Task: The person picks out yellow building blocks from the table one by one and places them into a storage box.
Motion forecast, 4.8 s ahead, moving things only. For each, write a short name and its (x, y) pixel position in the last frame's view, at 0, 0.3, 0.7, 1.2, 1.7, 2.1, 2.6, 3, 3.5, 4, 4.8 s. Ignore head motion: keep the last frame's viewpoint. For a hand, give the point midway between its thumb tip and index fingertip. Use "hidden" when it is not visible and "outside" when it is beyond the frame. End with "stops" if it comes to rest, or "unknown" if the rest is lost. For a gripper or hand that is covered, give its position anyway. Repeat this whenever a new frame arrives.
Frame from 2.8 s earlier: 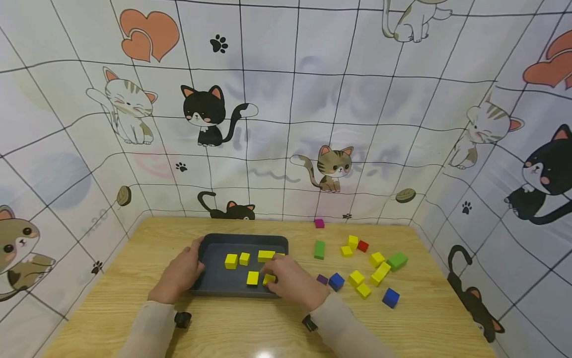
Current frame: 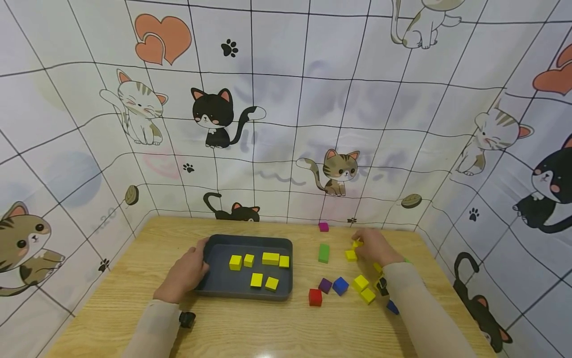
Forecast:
yellow cube: (357, 244) (357, 244) (356, 243) (355, 240) (342, 241) (325, 244) (302, 257) (288, 270) (286, 278) stops
right hand: (358, 246) (359, 246) (359, 245) (356, 241) (341, 241) (325, 247) (301, 258) (287, 272) (284, 281) (284, 282) (313, 273)

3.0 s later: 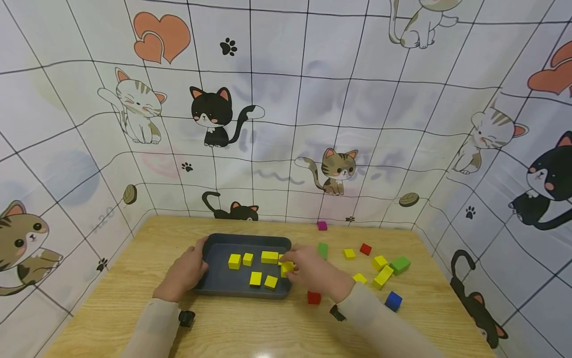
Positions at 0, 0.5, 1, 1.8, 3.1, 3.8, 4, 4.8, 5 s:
yellow cube: (287, 268) (285, 276) (282, 279) stops
yellow cube: (359, 278) (359, 278) (359, 278) hidden (357, 279) (355, 277) (351, 272) (308, 260) (297, 258)
right hand: (286, 271) (283, 279) (283, 281) (312, 271) (353, 284) (352, 281) (348, 276) (306, 263) (295, 262)

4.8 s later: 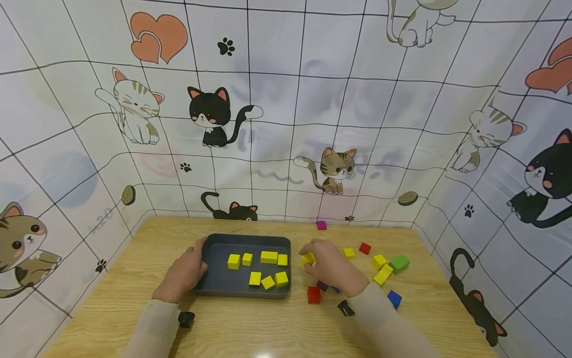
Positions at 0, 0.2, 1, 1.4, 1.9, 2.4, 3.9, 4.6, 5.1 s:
yellow cube: (307, 260) (296, 258) (269, 263) (266, 267) stops
right hand: (306, 263) (294, 261) (268, 267) (265, 268) (268, 268) (292, 264) (383, 272) stops

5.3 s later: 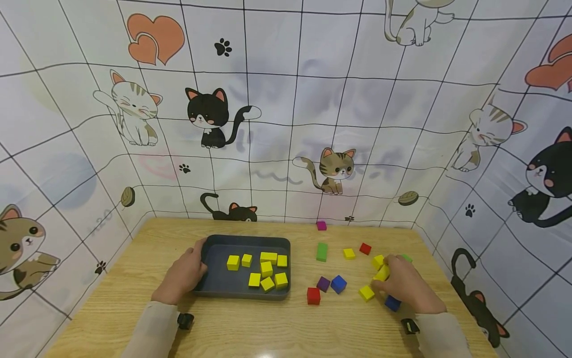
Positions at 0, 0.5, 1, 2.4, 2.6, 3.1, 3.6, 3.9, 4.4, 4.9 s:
long yellow block: (382, 274) (369, 269) (328, 261) (241, 274) (241, 275) (246, 275) stops
right hand: (382, 273) (370, 267) (329, 261) (242, 274) (242, 275) (246, 273) (270, 264) (298, 249) (341, 247) (346, 255)

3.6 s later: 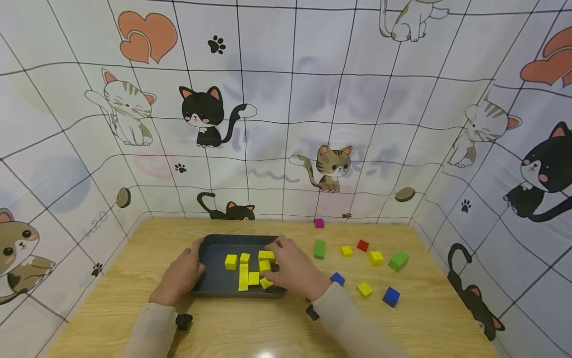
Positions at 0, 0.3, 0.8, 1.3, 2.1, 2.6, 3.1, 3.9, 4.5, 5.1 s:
small yellow cube: (347, 251) (347, 251) (347, 251) (344, 250) (344, 250) (340, 247) (319, 236) (269, 239) (253, 249) (254, 249)
right hand: (268, 262) (296, 247) (339, 244) (344, 253) (344, 254) (341, 249) (318, 239) (268, 241) (252, 246) (265, 244)

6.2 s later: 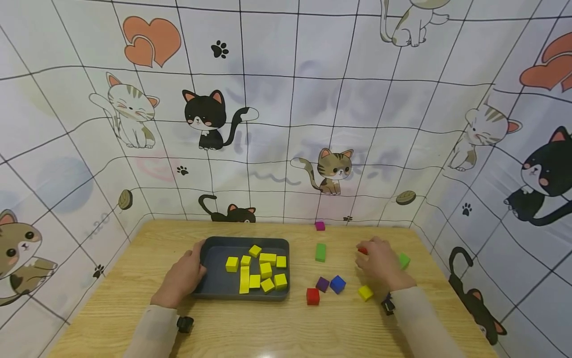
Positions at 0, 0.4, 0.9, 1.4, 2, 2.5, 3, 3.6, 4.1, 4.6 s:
yellow cube: (375, 260) (374, 259) (375, 260) (373, 260) (357, 255) (335, 247) (305, 241) (279, 244) (277, 249) (278, 249)
right hand: (361, 255) (374, 261) (375, 262) (374, 261) (357, 255) (333, 248) (304, 243) (279, 244) stops

